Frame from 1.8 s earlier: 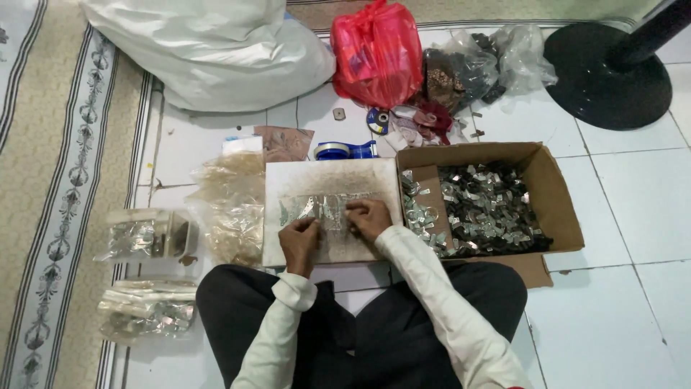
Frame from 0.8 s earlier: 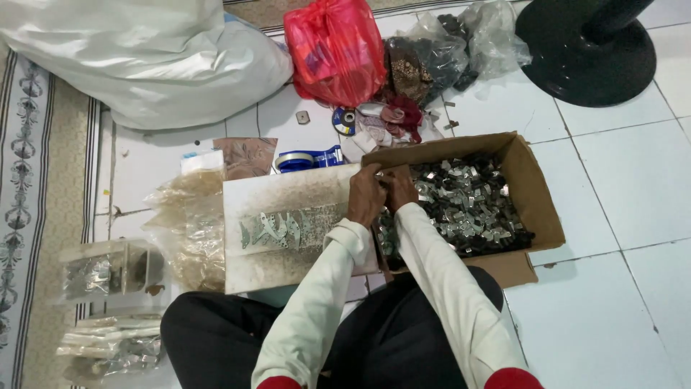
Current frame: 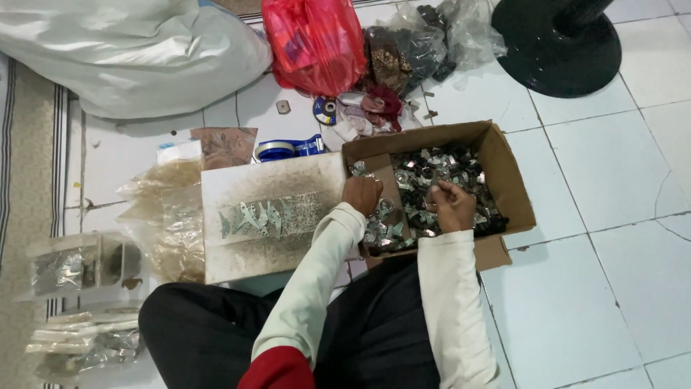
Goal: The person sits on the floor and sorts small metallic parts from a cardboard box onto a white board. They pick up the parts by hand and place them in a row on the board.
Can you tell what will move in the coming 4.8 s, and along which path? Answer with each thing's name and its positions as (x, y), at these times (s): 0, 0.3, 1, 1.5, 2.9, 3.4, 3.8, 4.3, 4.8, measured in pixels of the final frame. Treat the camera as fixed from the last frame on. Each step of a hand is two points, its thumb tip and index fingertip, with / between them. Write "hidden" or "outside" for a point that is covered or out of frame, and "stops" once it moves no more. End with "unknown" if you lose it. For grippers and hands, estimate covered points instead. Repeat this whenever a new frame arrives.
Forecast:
small silver metal piece: hidden hidden hidden hidden (366, 159) (384, 173) stops
left hand: (370, 192)/(372, 198) (372, 202)/(373, 206) (373, 189)/(378, 191) (380, 194)/(376, 192) (366, 158)/(367, 156) (383, 174)/(383, 173) (386, 170)/(381, 172) (384, 171)/(382, 172) (387, 167)/(387, 166)
right hand: (433, 187)/(436, 183) (433, 187)/(437, 184) (431, 185)/(436, 183) (430, 187)/(436, 184) (388, 194)/(384, 186) (458, 181)/(458, 175) (427, 167)/(421, 160) (416, 170)/(419, 159) (424, 155)/(428, 150)

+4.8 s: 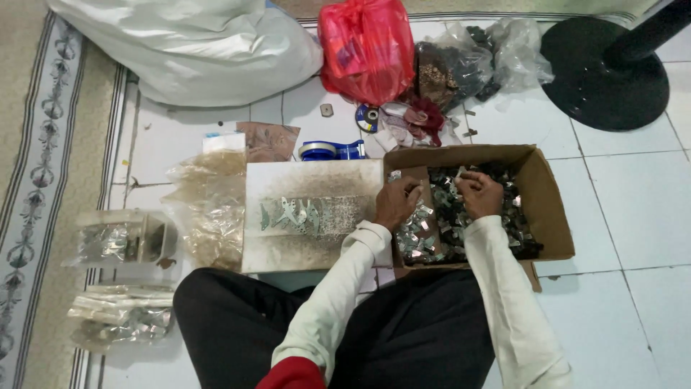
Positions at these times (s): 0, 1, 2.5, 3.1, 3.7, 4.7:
small silver metal piece: (415, 190) (333, 210) (330, 219) (330, 219) (330, 219) hidden
small silver metal piece: (460, 174) (381, 213) hidden hidden hidden hidden
left hand: (420, 187)/(419, 186) (339, 204)/(336, 203) (406, 206)/(411, 201) (406, 208)/(410, 203) (407, 206)/(411, 201) (405, 201)/(410, 197)
right hand: (457, 178)/(462, 173) (378, 213)/(382, 208) (428, 221)/(428, 206) (425, 226)/(426, 208) (422, 255)/(427, 233) (423, 220)/(413, 203)

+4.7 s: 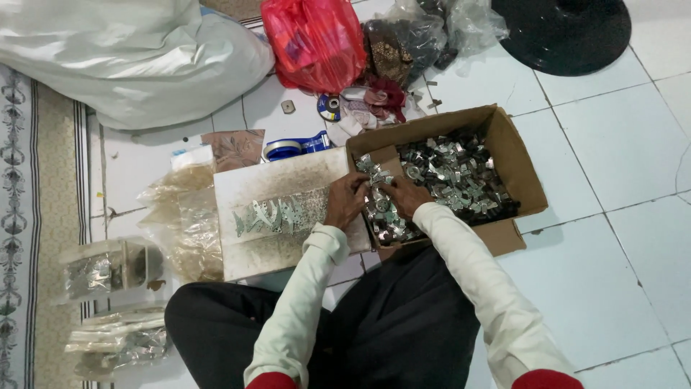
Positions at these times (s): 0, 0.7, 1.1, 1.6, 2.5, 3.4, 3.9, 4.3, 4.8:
left hand: (366, 183)/(370, 178) (407, 193)/(411, 187) (427, 215)/(432, 195) (427, 196)/(431, 183) (432, 208)/(436, 199) (407, 188)/(392, 178) (442, 220)/(447, 208) (427, 201)/(428, 191) (433, 179)/(433, 178)
right hand: (391, 198)/(379, 183) (453, 170)/(455, 161) (463, 174)/(460, 163) (470, 178)/(489, 159) (482, 199)/(498, 180) (455, 188)/(454, 169) (456, 204)/(455, 180) (458, 198)/(458, 186) (452, 175)/(448, 168)

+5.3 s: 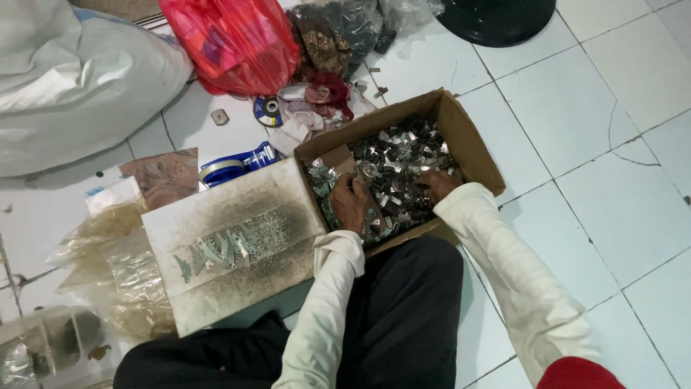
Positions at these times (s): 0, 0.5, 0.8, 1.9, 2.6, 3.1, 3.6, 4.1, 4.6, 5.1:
left hand: (354, 181)/(356, 179) (349, 182)/(353, 183) (347, 184)/(349, 184) (346, 187)/(346, 184) (360, 195)/(364, 194) (363, 231)/(359, 233) stops
right hand: (423, 191)/(415, 181) (412, 180)/(387, 162) (411, 176)/(402, 166) (434, 160)/(427, 144) (361, 195)/(360, 186) (342, 191)/(319, 181) (354, 156)/(356, 151) (365, 158)/(364, 151) (377, 152)/(372, 141) (379, 146)/(373, 137)

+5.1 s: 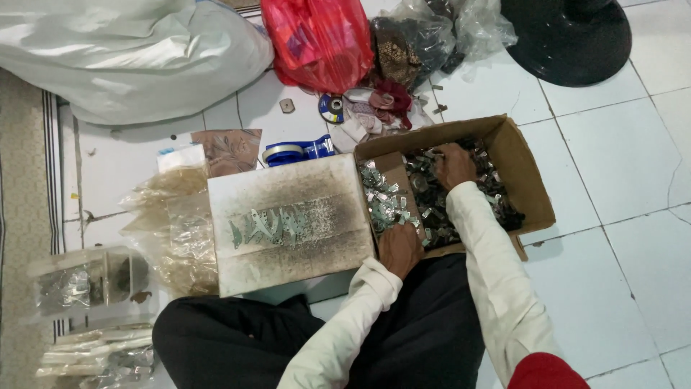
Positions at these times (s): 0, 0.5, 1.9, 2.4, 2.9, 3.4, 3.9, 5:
left hand: (415, 242)/(409, 242) (415, 243)/(407, 237) (424, 238)/(408, 227) (419, 238)/(410, 222) (423, 245)/(411, 242) stops
right hand: (440, 160)/(435, 151) (377, 199)/(377, 179) (375, 202)/(373, 193) (374, 199)/(375, 178) (376, 201)/(373, 184) (381, 223)/(374, 191) (384, 205)/(384, 191) (389, 207)/(387, 197)

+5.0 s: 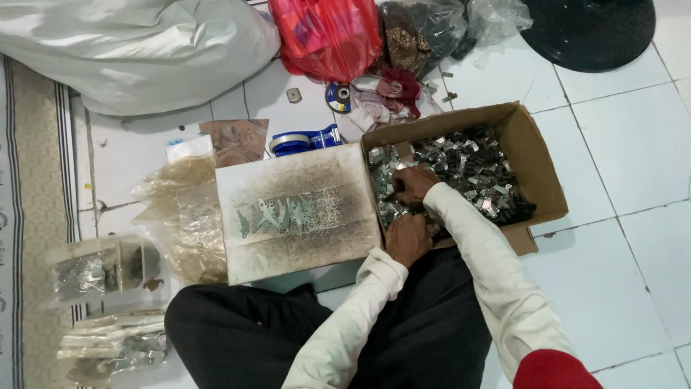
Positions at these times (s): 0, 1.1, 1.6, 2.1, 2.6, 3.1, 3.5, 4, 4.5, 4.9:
thin silver metal plate: hidden (313, 220) (272, 219) (281, 218) stops
thin silver metal plate: (395, 184) (357, 215) (319, 217) (301, 218) stops
left hand: (432, 232)/(420, 230) (315, 219)/(313, 214) (283, 216)/(277, 215) (378, 198)/(383, 197) (375, 196)/(382, 192) (374, 195)/(382, 192) (376, 194)/(383, 191) (376, 194)/(383, 192) (376, 194)/(384, 191) (386, 188)/(387, 183)
right hand: (397, 197)/(396, 187) (361, 226)/(358, 212) (317, 223)/(322, 217) (407, 224)/(401, 198) (402, 213)/(390, 193) (394, 223)/(390, 213) (399, 220)/(400, 214) (392, 220)/(397, 220) (390, 205)/(389, 200) (388, 189)/(386, 184)

